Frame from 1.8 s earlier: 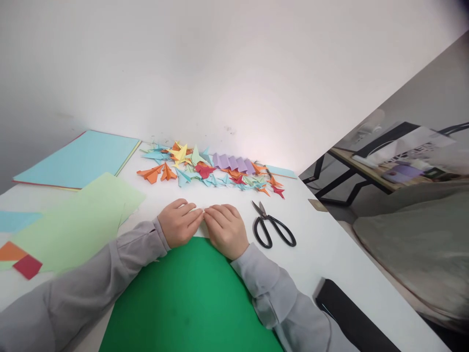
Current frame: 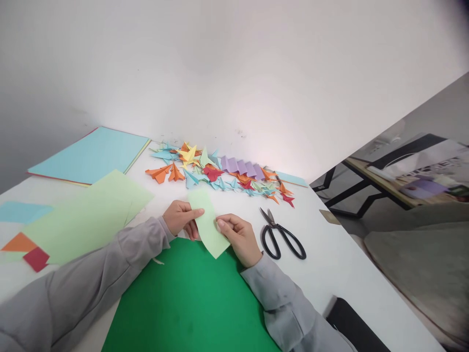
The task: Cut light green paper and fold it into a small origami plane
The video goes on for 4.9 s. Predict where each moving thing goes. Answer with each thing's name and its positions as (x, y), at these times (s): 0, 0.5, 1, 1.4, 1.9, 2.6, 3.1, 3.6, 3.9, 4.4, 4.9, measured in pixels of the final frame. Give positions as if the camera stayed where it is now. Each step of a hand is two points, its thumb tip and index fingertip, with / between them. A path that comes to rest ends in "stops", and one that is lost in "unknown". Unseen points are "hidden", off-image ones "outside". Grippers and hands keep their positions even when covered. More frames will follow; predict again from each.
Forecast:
small light green paper: (209, 223) (208, 241) (209, 250) (210, 249) (211, 249) (210, 248) (212, 245) (215, 242) (216, 240) (213, 227) (218, 232)
left hand: (213, 214)/(201, 224) (216, 227)/(201, 236) (220, 231)/(201, 237) (219, 235)/(204, 238) (219, 236)/(204, 239) (219, 234)/(204, 240) (219, 233)/(203, 241) (218, 231)/(204, 241) (210, 229)/(204, 235) (201, 218)/(197, 223) (202, 200)/(204, 206)
right hand: (217, 221)/(214, 223) (213, 223)/(218, 222) (209, 226)/(204, 224) (211, 226)/(206, 224) (210, 226)/(209, 227) (210, 223)/(209, 229) (211, 223)/(209, 229) (214, 220)/(212, 229) (220, 217)/(218, 211) (230, 214)/(232, 203) (224, 217)/(226, 205)

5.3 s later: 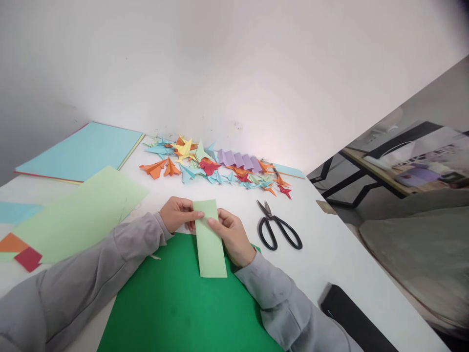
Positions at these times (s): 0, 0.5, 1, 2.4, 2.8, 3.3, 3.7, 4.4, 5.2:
small light green paper: (210, 240) (206, 247) (205, 244) (198, 260) (208, 234) (226, 219) (227, 216) (222, 213) (214, 219)
left hand: (208, 216)/(199, 219) (202, 198)/(193, 217) (209, 223)/(200, 229) (206, 223)/(200, 233) (205, 222)/(193, 231) (201, 223)/(200, 232) (210, 219)/(206, 214) (218, 239)/(216, 221) (217, 232)/(215, 225)
right hand: (209, 218)/(206, 219) (197, 232)/(195, 231) (208, 215)/(208, 215) (207, 216)/(210, 220) (225, 201)/(229, 208) (246, 191)/(250, 198) (230, 197)/(233, 206) (237, 192)/(230, 200) (215, 212)/(217, 202)

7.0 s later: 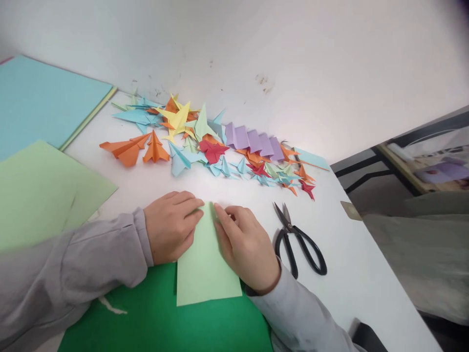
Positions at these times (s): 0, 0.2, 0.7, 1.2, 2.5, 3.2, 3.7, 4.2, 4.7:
left hand: (196, 224)/(204, 217) (197, 225)/(206, 212) (195, 226)/(203, 208) (193, 227)/(201, 206) (193, 228)/(203, 204) stops
right hand: (220, 224)/(211, 202) (222, 226)/(208, 207) (221, 231)/(217, 207) (220, 229)/(215, 208) (221, 236)/(206, 220) (219, 237)/(205, 225) stops

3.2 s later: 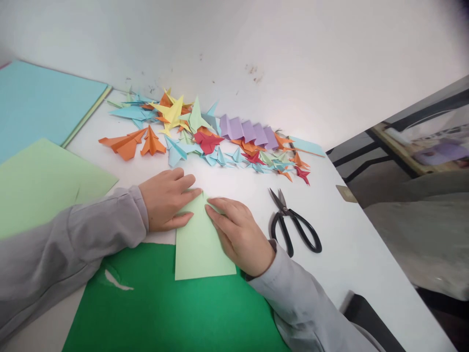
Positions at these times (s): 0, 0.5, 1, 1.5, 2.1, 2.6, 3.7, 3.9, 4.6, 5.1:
left hand: (193, 213)/(201, 192) (192, 213)/(200, 192) (193, 212)/(202, 189) (191, 212)/(203, 192) (192, 213)/(203, 193) (193, 211)/(198, 190) (199, 205)/(197, 182) (192, 203)/(204, 181) (202, 218)/(211, 219) (195, 219)/(209, 218)

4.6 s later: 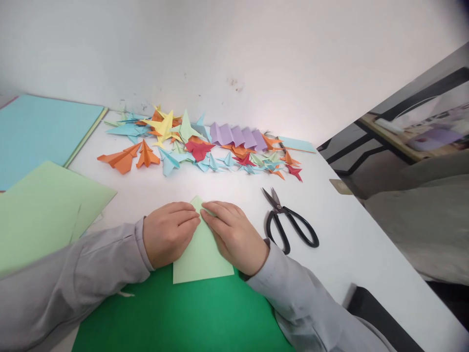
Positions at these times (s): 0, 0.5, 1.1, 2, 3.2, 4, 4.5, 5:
left hand: (196, 223)/(205, 223) (190, 224)/(203, 222) (191, 226)/(201, 227) (183, 210)/(202, 199) (183, 216)/(195, 200) (183, 217)/(195, 199) (183, 218)/(195, 197) (182, 217)/(201, 200)
right hand: (212, 223)/(199, 213) (212, 223)/(198, 215) (212, 224)/(198, 216) (211, 223)/(198, 213) (211, 223)/(203, 203) (211, 223)/(202, 212) stops

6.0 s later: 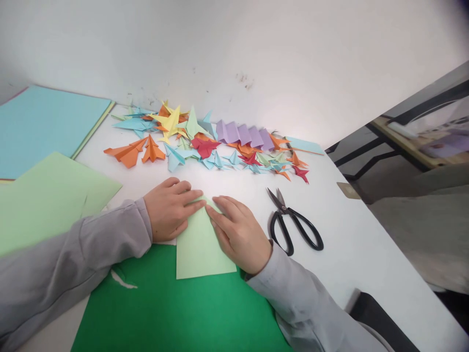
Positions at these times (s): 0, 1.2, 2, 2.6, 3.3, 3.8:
left hand: (186, 214)/(205, 203) (192, 216)/(204, 203) (184, 212)/(204, 214) (186, 192)/(182, 193) (189, 210)/(201, 208) (192, 209)/(199, 206)
right hand: (214, 219)/(204, 207) (204, 226)/(209, 207) (213, 226)/(208, 209) stops

